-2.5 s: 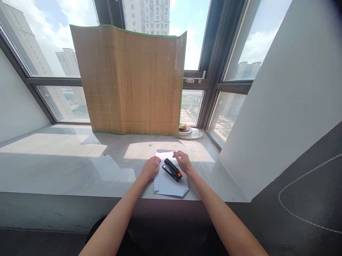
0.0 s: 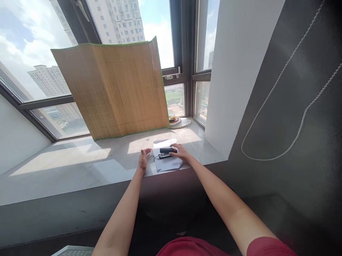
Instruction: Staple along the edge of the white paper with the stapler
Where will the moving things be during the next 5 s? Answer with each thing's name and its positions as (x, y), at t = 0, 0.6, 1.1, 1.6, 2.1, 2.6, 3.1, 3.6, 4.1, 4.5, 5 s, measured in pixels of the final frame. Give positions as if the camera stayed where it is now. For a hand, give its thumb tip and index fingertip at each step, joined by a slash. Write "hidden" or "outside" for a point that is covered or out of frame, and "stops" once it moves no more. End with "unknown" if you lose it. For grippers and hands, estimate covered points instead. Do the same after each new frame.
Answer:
black stapler with orange button: (168, 152) (168, 152) (153, 151) (149, 156) (166, 155) (168, 156) stops
left hand: (142, 149)/(150, 150) (145, 149)/(146, 157) (137, 149)/(146, 154) unknown
right hand: (169, 153)/(170, 148) (170, 155)/(171, 153) (157, 153)/(154, 151) (153, 158)/(148, 157) (167, 158)/(167, 154) (170, 158)/(170, 154) (166, 155)/(164, 154) (187, 141)/(184, 140) (183, 139)/(179, 137) (182, 140)/(179, 136) (172, 157)/(170, 154)

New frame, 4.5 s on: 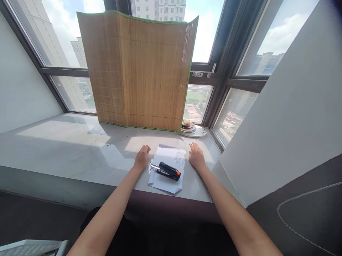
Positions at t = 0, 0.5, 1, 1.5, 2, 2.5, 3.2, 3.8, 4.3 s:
left hand: (149, 150)/(151, 152) (154, 160)/(156, 162) (157, 166)/(162, 163) (158, 170)/(162, 167) (158, 170)/(158, 168) (157, 170)/(159, 169) (156, 165)/(159, 164) stops
right hand: (191, 154)/(188, 147) (172, 174)/(171, 168) (173, 173)/(172, 170) stops

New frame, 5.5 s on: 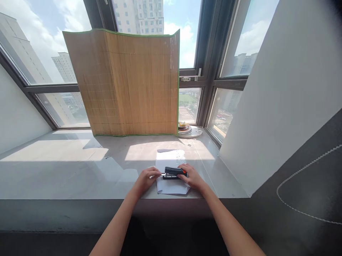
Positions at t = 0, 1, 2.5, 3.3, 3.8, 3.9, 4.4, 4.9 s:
black stapler with orange button: (175, 173) (176, 172) (147, 177) (147, 177) (179, 175) (190, 171) (196, 167) (197, 167)
white paper: (173, 171) (173, 171) (173, 171) (173, 171) (173, 171) (178, 173) (177, 173) (178, 176)
left hand: (161, 172)/(164, 173) (159, 168)/(158, 165) (128, 164)/(130, 160) (130, 163)/(130, 162) (162, 172)/(166, 166) (169, 178)/(172, 170) (169, 179)/(170, 171) (187, 172)/(190, 163)
right hand: (179, 173)/(178, 170) (179, 175)/(180, 174) (143, 151)/(147, 142) (173, 149)/(172, 146) (180, 175)/(176, 169) (190, 173)/(186, 166) (195, 169)/(190, 160) (195, 166)/(189, 158)

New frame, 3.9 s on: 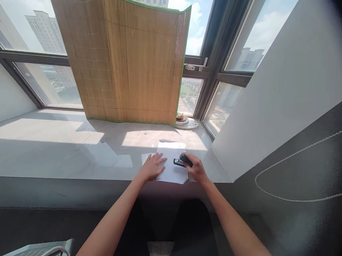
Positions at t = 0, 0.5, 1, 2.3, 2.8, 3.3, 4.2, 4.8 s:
black stapler with orange button: (183, 161) (189, 157) (189, 156) (187, 154) (187, 153) (189, 154) (193, 151) (193, 151)
left hand: (164, 166)/(167, 159) (163, 166)/(165, 160) (181, 162)/(184, 154) (183, 162)/(184, 156) (183, 163)/(184, 156) (183, 163)/(185, 154) (181, 161)/(182, 159) (162, 159)/(164, 155)
right hand: (184, 162)/(180, 156) (189, 158)/(184, 151) (188, 157)/(184, 149) (188, 155)/(182, 148) (188, 156)/(182, 149) (189, 157)/(181, 152) (193, 152)/(190, 146) (194, 152)/(195, 146)

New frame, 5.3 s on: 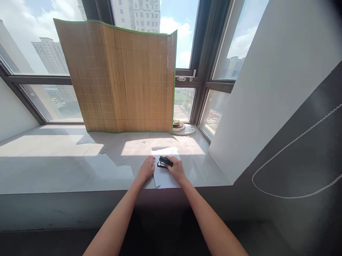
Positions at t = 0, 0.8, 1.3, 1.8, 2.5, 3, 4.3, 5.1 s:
black stapler with orange button: (166, 162) (165, 162) (162, 161) (143, 163) (168, 166) stops
left hand: (153, 163)/(157, 161) (148, 154)/(151, 156) (139, 154)/(145, 154) (133, 156)/(140, 152) (135, 152)/(150, 151) (136, 151)/(143, 151) (143, 158)/(144, 159) (149, 160)/(155, 157)
right hand: (166, 164)/(164, 157) (175, 163)/(175, 163) (163, 163)/(163, 162) (149, 165)/(144, 163) (153, 161)/(148, 156) unknown

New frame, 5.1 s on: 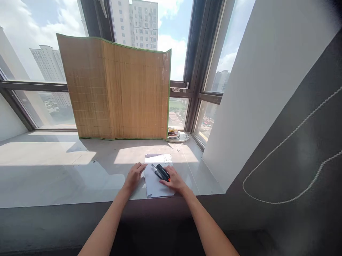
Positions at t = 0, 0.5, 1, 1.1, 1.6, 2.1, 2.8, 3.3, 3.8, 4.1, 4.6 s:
black stapler with orange button: (163, 173) (161, 174) (161, 174) (161, 173) (162, 172) (161, 173) (161, 173) (167, 174) (164, 175) (186, 169) (176, 167)
left hand: (144, 168)/(150, 165) (150, 171)/(152, 170) (151, 173)/(153, 172) (151, 172)/(152, 172) (148, 169)/(149, 168) (150, 172)/(152, 171) (152, 173)/(153, 172) (152, 176)/(152, 172) (154, 175)/(153, 170) (156, 176)/(156, 170) (159, 178)/(161, 173)
right hand: (162, 178)/(162, 171) (165, 177)/(162, 172) (166, 177)/(162, 173) (165, 177)/(162, 173) (165, 177)/(163, 173) (165, 177)/(162, 173) (165, 177)/(162, 173) (168, 176)/(165, 171) (168, 176)/(165, 170) (188, 170)/(186, 164) (180, 170)/(174, 163)

